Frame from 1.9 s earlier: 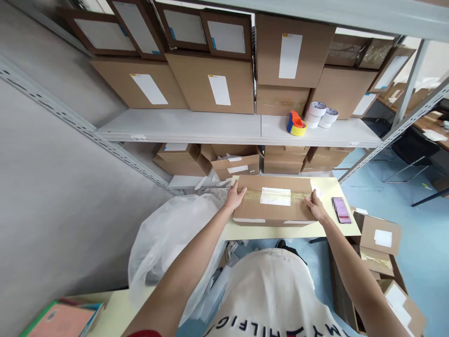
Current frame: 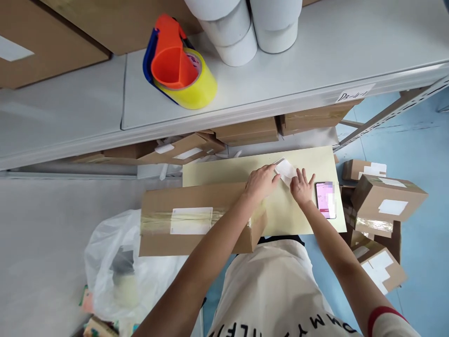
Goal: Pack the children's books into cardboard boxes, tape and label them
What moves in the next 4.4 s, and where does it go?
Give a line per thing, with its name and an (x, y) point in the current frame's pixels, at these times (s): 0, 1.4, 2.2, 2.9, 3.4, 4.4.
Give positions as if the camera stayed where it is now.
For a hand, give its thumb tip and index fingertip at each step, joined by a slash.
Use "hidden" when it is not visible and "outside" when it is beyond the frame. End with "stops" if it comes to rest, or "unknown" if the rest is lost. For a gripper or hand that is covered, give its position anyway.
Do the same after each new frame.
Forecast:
white adhesive label: (285, 171) (272, 168) (276, 178) outside outside outside
left hand: (278, 175)/(277, 170) (280, 167)/(279, 174) (268, 159)/(270, 162) outside/(168, 336) outside outside
right hand: (294, 181)/(291, 182) (281, 176)/(280, 181) (279, 193)/(295, 161) outside outside outside

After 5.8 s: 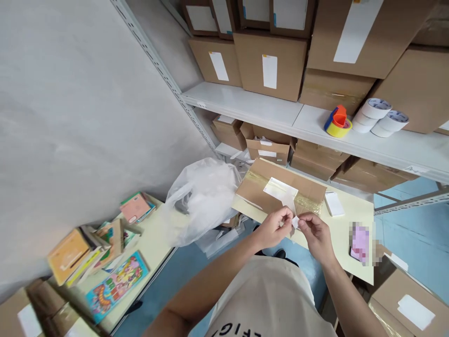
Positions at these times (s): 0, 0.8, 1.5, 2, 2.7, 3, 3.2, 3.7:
white adhesive label: (290, 208) (282, 164) (266, 168) (277, 177) (279, 194) (280, 190) stops
left hand: (293, 221)/(288, 224) (228, 148)/(225, 147) (250, 176)/(251, 163) (263, 174)/(260, 177) (265, 187)/(262, 183) (267, 183)/(264, 179) (267, 185)/(265, 180) (265, 181)/(266, 177)
right hand: (299, 220)/(297, 224) (285, 176)/(288, 186) (273, 171)/(275, 180) (289, 195)/(297, 183) (294, 202)/(291, 202) (295, 196)/(292, 199) (294, 196)/(292, 198) (288, 194)/(291, 192)

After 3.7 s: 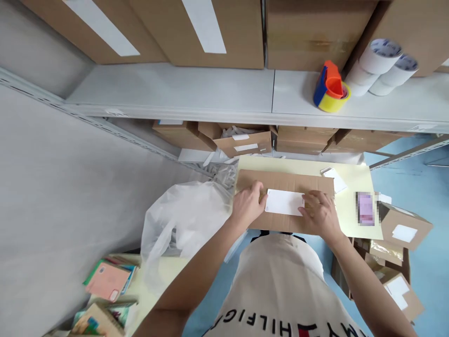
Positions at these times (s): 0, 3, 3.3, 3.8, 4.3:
taped cardboard box: (284, 201) outside (343, 240) stops
white adhesive label: (285, 202) outside outside hidden hidden
left hand: (265, 197)/(264, 189) outside/(430, 262) outside/(428, 276) (338, 253)/(328, 243) (257, 256)/(255, 249)
right hand: (298, 205)/(299, 197) outside outside (369, 255)/(360, 239) (285, 243)/(282, 231)

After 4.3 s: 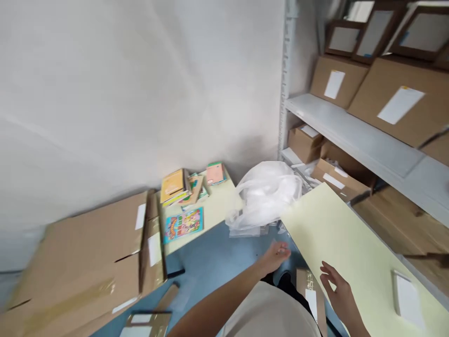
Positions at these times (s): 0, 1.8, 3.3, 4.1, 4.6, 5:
tan children's book with green title: (194, 190) (184, 192) (184, 215) (301, 218) (334, 223) (332, 218)
left hand: (292, 253)/(289, 248) (162, 202)/(167, 208) (154, 206)/(167, 209) (275, 210)/(275, 212) (311, 215)/(309, 216) (310, 214)/(309, 216)
right hand: (321, 273)/(320, 263) (177, 209)/(187, 206) (188, 198)/(197, 188) (324, 223)/(326, 214) (364, 229)/(364, 220) (362, 223)/(367, 214)

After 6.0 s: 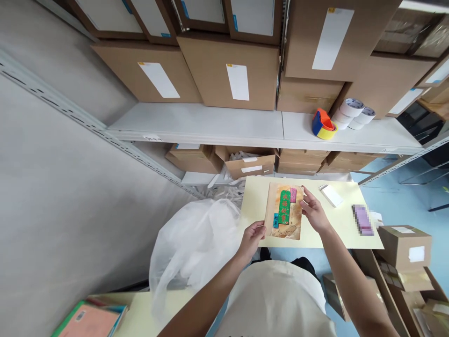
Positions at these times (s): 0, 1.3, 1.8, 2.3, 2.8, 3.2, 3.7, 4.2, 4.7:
tan children's book with green title: (283, 211) (310, 205) (315, 209) (314, 210) (311, 201) (296, 201) (277, 205) (262, 203) (257, 189)
left hand: (268, 226)/(268, 224) (299, 217)/(293, 216) (305, 227)/(299, 225) (301, 225)/(297, 224) (297, 212)/(294, 208) (286, 204)/(284, 205) (272, 216)/(267, 209) (261, 216)/(254, 209) (252, 205)/(249, 197)
right hand: (300, 199)/(300, 184) (323, 192)/(315, 187) (328, 191)/(322, 189) (329, 190)/(322, 187) (315, 185)/(311, 186) (308, 193)/(302, 184) (286, 213)/(285, 205) (268, 211)/(271, 207) (265, 201)/(264, 195)

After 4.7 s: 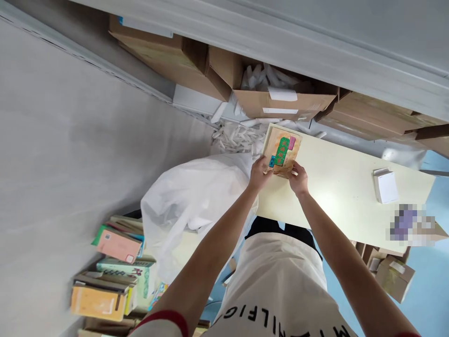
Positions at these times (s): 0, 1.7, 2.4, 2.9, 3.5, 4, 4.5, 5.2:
orange and blue tape dispenser with yellow tape: hidden outside (373, 206) (360, 199) stops
large translucent white plastic bag: (193, 204) (193, 204) (193, 204) (193, 204) (193, 204) (193, 204) (193, 204) (212, 202)
left hand: (270, 171)/(268, 158) outside (379, 214)/(364, 208) (356, 202)/(349, 201) (347, 208)/(339, 205) (313, 252)/(302, 240) (209, 278)/(207, 270) (208, 236)/(194, 229)
right hand: (288, 172)/(289, 162) outside (378, 215)/(373, 208) (364, 209)/(360, 203) (367, 216)/(366, 206) (352, 231)/(349, 218) (254, 264)/(247, 256) (202, 237)/(198, 235)

